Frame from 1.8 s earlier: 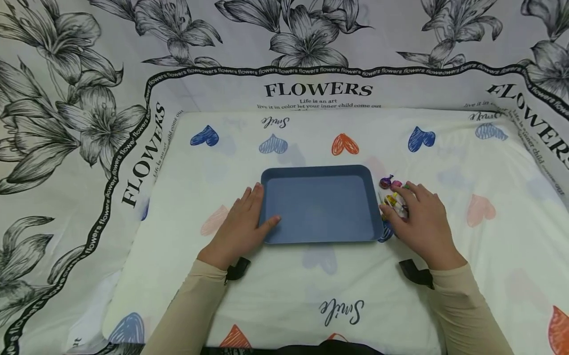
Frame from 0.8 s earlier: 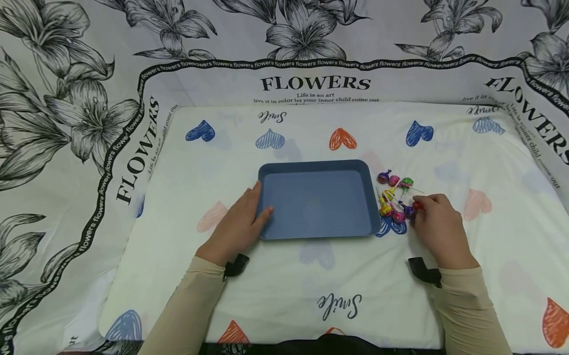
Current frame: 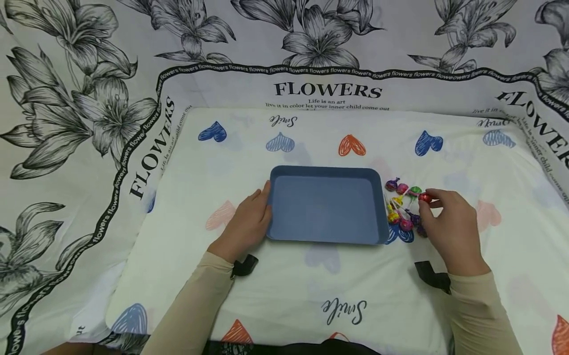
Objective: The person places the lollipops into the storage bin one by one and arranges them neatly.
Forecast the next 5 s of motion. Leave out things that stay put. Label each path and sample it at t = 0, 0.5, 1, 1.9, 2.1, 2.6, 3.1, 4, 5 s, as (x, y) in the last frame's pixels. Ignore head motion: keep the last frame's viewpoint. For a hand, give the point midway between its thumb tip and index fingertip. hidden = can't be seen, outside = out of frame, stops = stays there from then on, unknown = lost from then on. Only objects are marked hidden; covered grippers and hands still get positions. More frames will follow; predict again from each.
red lollipop: (424, 198) (379, 183) (341, 179) (310, 177) (301, 175) (284, 179) stops
right hand: (421, 198) (374, 183) (336, 178) (305, 176) (295, 174) (279, 179) (274, 181) (275, 185) (300, 192)

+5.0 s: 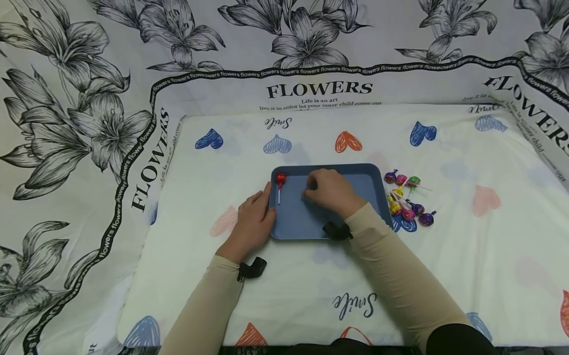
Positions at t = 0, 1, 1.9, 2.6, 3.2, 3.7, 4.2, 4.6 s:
green lollipop: (414, 182) (414, 182) hidden hidden hidden hidden (412, 176) (399, 178)
right hand: (300, 191) (339, 170) (402, 154) (413, 173) (407, 178) (410, 175) (410, 170) (398, 170)

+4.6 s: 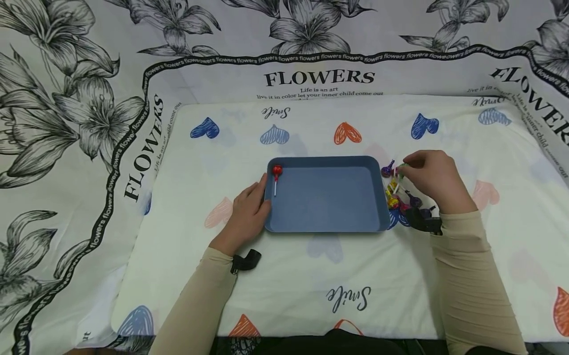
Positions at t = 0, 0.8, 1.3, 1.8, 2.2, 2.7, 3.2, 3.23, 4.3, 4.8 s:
green lollipop: (399, 173) (367, 169) (348, 170) (334, 171) (317, 174) (301, 173) (292, 173) (292, 173) (285, 172) (285, 172)
right hand: (398, 164) (362, 165) (341, 166) (327, 169) (311, 171) (295, 171) (285, 171) (285, 171) (280, 171) (284, 173)

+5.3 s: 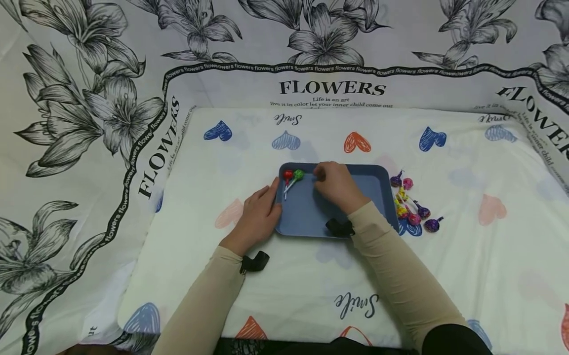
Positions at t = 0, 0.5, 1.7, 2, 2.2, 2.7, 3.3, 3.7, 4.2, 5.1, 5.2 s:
pink lollipop: (407, 183) (407, 183) hidden hidden hidden hidden (407, 182) (408, 178) (398, 175) (370, 172) (367, 172)
right hand: (310, 179) (325, 179) (380, 168) (395, 168) (403, 169) (406, 175) (403, 180) (403, 176) (393, 173) (364, 170) (361, 171)

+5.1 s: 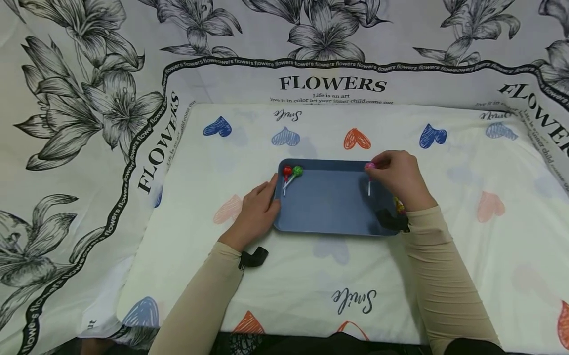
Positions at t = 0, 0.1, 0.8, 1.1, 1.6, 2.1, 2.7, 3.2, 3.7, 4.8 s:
pink lollipop: (370, 169) (367, 168) (337, 173) (326, 173) (314, 174) stops
right hand: (364, 167) (361, 167) (332, 171) (320, 172) (309, 173) (305, 174) (302, 172) (305, 172) (316, 175) (340, 175)

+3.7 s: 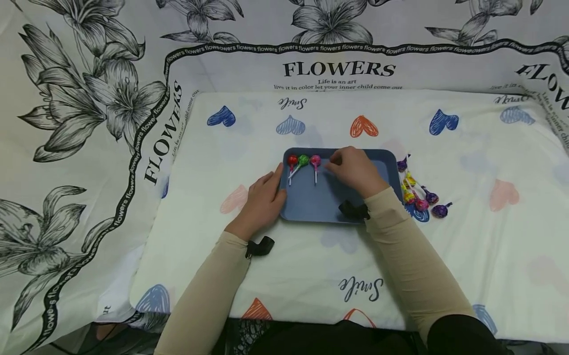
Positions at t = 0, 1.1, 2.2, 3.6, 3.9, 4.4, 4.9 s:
dark purple lollipop: (431, 198) (431, 198) hidden (443, 196) stops
right hand: (322, 165) (346, 165) (397, 172) (432, 198) (432, 203) stops

